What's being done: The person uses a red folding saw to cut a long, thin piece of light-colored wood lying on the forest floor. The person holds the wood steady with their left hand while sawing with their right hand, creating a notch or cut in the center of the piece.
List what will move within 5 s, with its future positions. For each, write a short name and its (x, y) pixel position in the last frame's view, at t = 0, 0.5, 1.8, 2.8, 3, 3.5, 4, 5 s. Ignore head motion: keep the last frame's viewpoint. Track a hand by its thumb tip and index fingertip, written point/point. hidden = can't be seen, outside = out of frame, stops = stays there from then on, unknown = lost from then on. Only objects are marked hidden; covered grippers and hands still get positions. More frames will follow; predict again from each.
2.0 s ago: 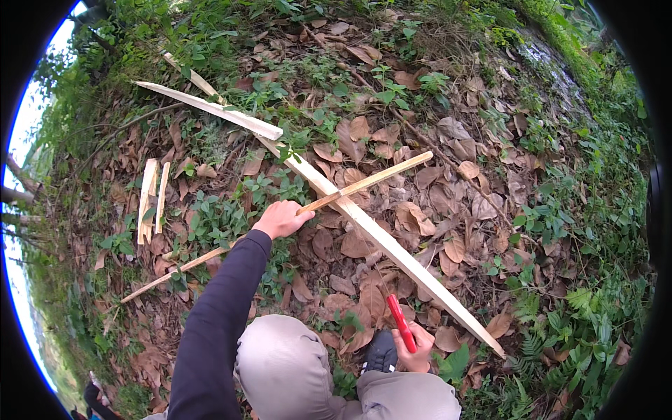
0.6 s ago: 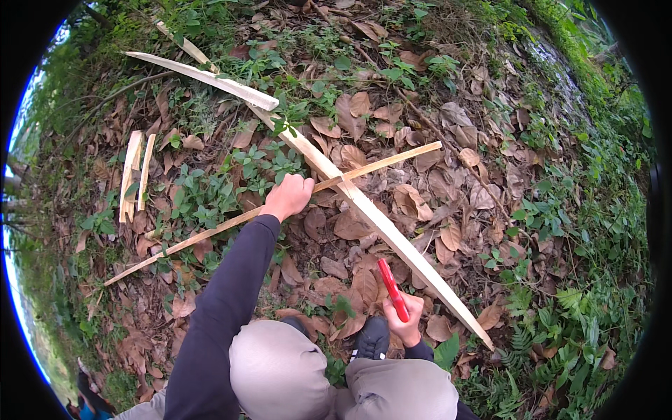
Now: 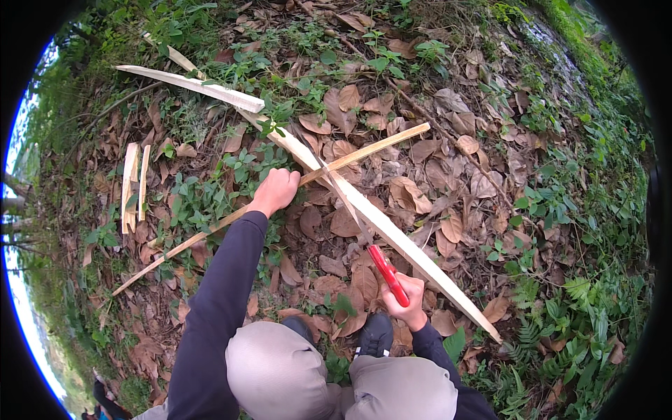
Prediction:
red-handled saw: (378, 258) (361, 236) (375, 268) (381, 274) (364, 237) (364, 250) (362, 233) (357, 222)
long thin wooden strip: (242, 212) (243, 223) (233, 212) (233, 209) (238, 225) (239, 216) (235, 216) (245, 220)
right hand: (383, 290)/(386, 289) (369, 273)/(372, 273) (375, 290)/(375, 288) (384, 301)/(384, 301) (371, 272)/(372, 273) (368, 287)/(373, 288) (372, 270)/(372, 269) (363, 257)/(365, 257)

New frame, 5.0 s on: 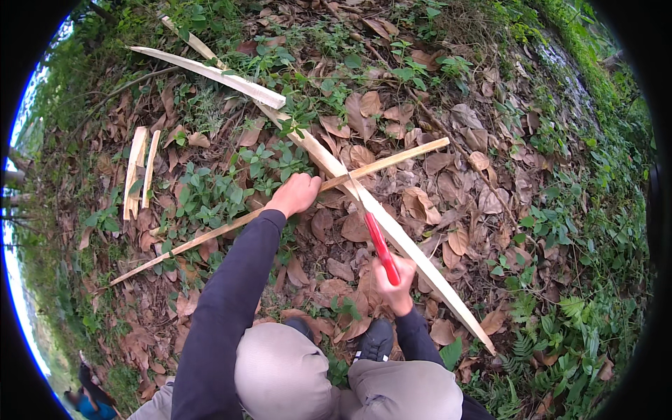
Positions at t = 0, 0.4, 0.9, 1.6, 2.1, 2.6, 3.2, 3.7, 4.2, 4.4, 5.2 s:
red-handled saw: (373, 226) (370, 214) (371, 218) (389, 239) (387, 248) (387, 249) (393, 248) (393, 287) (383, 274) stops
long thin wooden strip: (255, 214) (264, 215) (262, 205) (250, 197) (255, 208) (270, 200) (237, 216) (246, 235) (241, 224) (222, 233) (236, 229)
left hand: (313, 181)/(310, 189) (317, 185)/(313, 189) (312, 175)/(308, 185) (323, 166)/(304, 172) (322, 182)/(316, 169) (326, 184)/(324, 181) (298, 178)/(288, 187) (308, 218)/(293, 214) (302, 204)/(290, 196) (294, 213)/(283, 191) (307, 210)/(297, 195)
right hand: (376, 262)/(377, 262) (378, 261)/(378, 261) (375, 259)/(377, 262) (395, 281)/(398, 288) (390, 287)/(389, 291) (389, 289)/(389, 293) (394, 287)/(393, 291) (390, 318)/(394, 327) (383, 305)/(388, 313) (389, 305)/(393, 312) (395, 309)/(394, 309)

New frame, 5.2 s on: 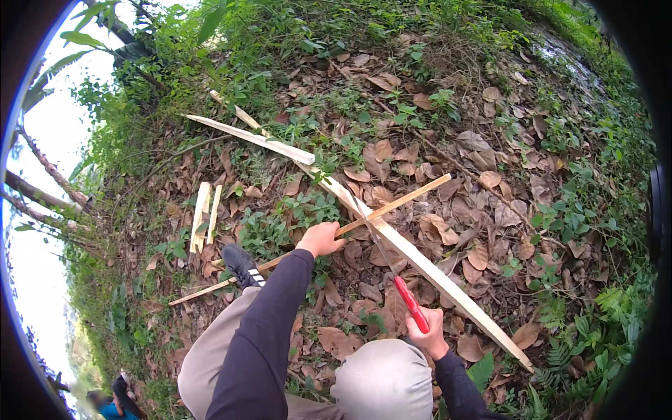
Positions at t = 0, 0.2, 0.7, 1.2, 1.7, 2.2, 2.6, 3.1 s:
red-handled saw: (402, 287) (406, 296) (407, 302) (402, 300) (403, 286) (407, 289) (408, 293) (407, 285)
long thin wooden strip: (284, 258) (304, 252) (308, 248) (313, 247) (312, 242) (312, 238) (313, 237) (317, 236)
left hand: (341, 243)/(332, 232) (351, 240)/(340, 237) (347, 237)/(341, 235) (355, 236)/(348, 231) (350, 231)/(346, 226) (349, 227)/(345, 222) stops
right hand: (411, 318)/(410, 319) (410, 323)/(411, 325) (406, 325)/(409, 328) (400, 328)/(406, 333) (402, 314)/(409, 323) (407, 314)/(411, 319) (407, 319)/(409, 320) (403, 308)/(407, 313)

